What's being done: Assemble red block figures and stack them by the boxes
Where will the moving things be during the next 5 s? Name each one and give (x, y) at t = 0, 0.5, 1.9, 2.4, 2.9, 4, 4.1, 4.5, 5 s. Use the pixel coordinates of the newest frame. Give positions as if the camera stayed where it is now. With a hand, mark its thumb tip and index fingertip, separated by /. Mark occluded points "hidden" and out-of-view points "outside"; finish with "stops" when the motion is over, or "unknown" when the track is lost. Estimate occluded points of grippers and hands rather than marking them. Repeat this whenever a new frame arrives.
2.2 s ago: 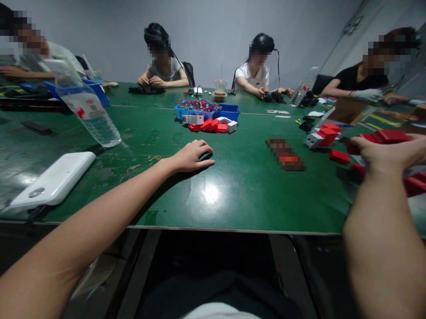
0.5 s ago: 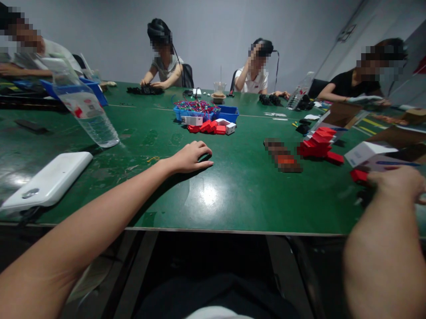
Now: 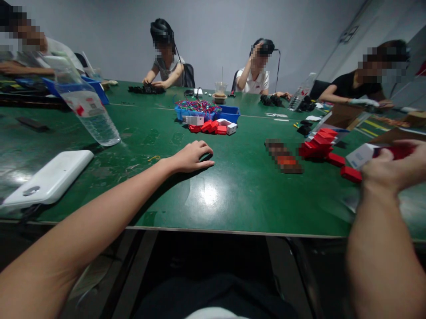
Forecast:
left hand: (214, 164)/(212, 156) (221, 155)/(222, 155) (216, 153)/(220, 153) stops

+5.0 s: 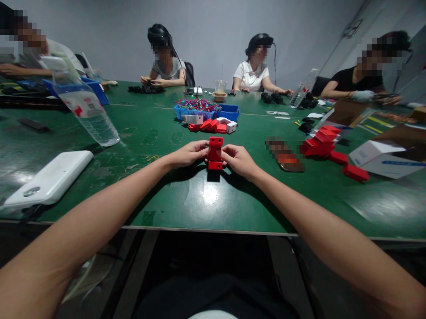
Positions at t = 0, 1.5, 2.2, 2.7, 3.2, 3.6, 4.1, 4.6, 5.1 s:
left hand: (214, 152)/(220, 149) (215, 161)/(219, 148) (214, 161)/(217, 143) (216, 153)/(209, 144) (213, 161)/(210, 148) (213, 161)/(210, 149) (214, 161)/(210, 147) (212, 159)/(211, 145) (214, 159)/(212, 144)
right hand: (215, 152)/(218, 156) (217, 151)/(220, 157) (217, 151)/(219, 157) (222, 146)/(218, 145) (221, 163)/(219, 147) (221, 162)/(221, 148) (223, 160)/(222, 147) (220, 158)/(223, 144) (221, 157)/(224, 143)

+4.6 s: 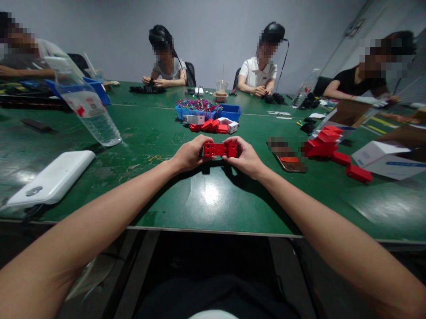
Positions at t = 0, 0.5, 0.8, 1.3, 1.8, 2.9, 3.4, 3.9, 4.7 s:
red U-shaped plastic block: (220, 150) (222, 149) (219, 148) (217, 150) (218, 151) (223, 161) (217, 151) stops
left hand: (214, 159)/(213, 145) (216, 159)/(214, 144) (214, 154)/(211, 135) (215, 158)/(210, 141) (217, 159)/(209, 143) (223, 174)/(223, 153) (221, 162)/(218, 144) (216, 154)/(212, 140) (216, 155)/(208, 145)
right hand: (223, 158)/(225, 144) (223, 157)/(226, 143) (220, 157)/(226, 144) (218, 160)/(224, 142) (220, 161)/(223, 146) (218, 168)/(219, 154) (219, 166)/(216, 150) (223, 146)/(222, 146) (220, 162)/(223, 149)

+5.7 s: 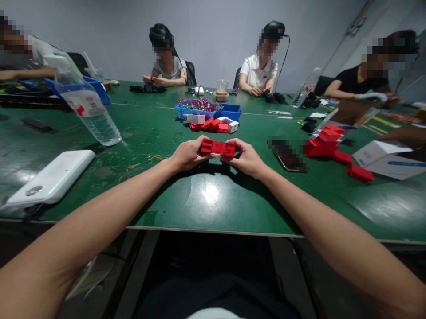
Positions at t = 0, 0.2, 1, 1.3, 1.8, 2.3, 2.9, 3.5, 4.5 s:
red U-shaped plastic block: (218, 148) (217, 145) (219, 151) (216, 155) (212, 153) (215, 153) (217, 149) (223, 160) (215, 150)
left hand: (217, 155)/(209, 144) (216, 154)/(207, 143) (212, 159)/(215, 147) (213, 163)/(212, 145) (208, 157)/(206, 137) (211, 154)/(211, 137) (218, 159)/(215, 136) (224, 171)/(226, 147) (222, 165)/(214, 142)
right hand: (221, 160)/(224, 147) (221, 156)/(223, 147) (216, 162)/(218, 148) (217, 168)/(216, 153) (225, 164)/(219, 156) (231, 162)/(219, 151) (224, 163)/(221, 147) (224, 165)/(218, 149) (219, 159)/(217, 142)

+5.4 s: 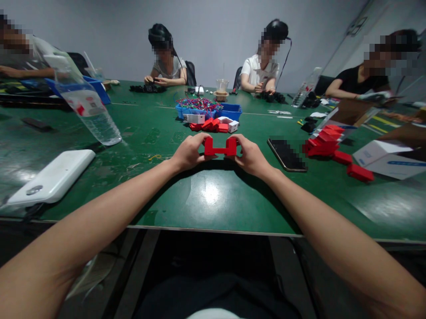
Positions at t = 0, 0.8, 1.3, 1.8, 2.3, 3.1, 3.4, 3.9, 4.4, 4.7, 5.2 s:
red U-shaped plastic block: (220, 150) (218, 156) (216, 151) (220, 156) (222, 160) (224, 152) stops
left hand: (214, 157)/(211, 141) (221, 171)/(218, 146) (218, 156)/(213, 140) (222, 171)/(218, 148) (223, 177)/(224, 148) (221, 164)/(219, 146) (220, 163)/(219, 147) (218, 161)/(223, 153) (216, 158)/(219, 155) (215, 158)/(215, 159) (217, 159)/(214, 159)
right hand: (231, 156)/(229, 142) (218, 169)/(219, 156) (217, 168)/(219, 148) (225, 166)/(219, 150) (221, 168)/(216, 150) (218, 165)/(215, 160) (218, 166)/(215, 157) (225, 160)/(222, 139) (223, 155)/(223, 141) stops

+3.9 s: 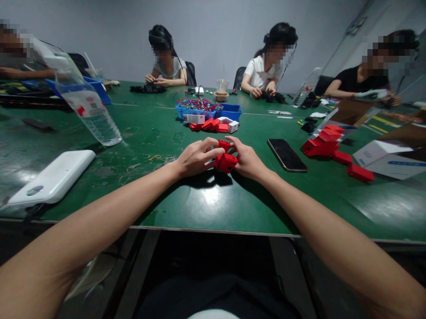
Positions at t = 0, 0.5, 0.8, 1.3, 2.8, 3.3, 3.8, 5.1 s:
left hand: (218, 161)/(223, 153) (217, 158)/(219, 156) (216, 159)/(215, 159) (217, 159)/(214, 160) (221, 151)/(216, 155) (221, 152)/(214, 161) stops
right hand: (225, 161)/(222, 139) (223, 155)/(224, 142) stops

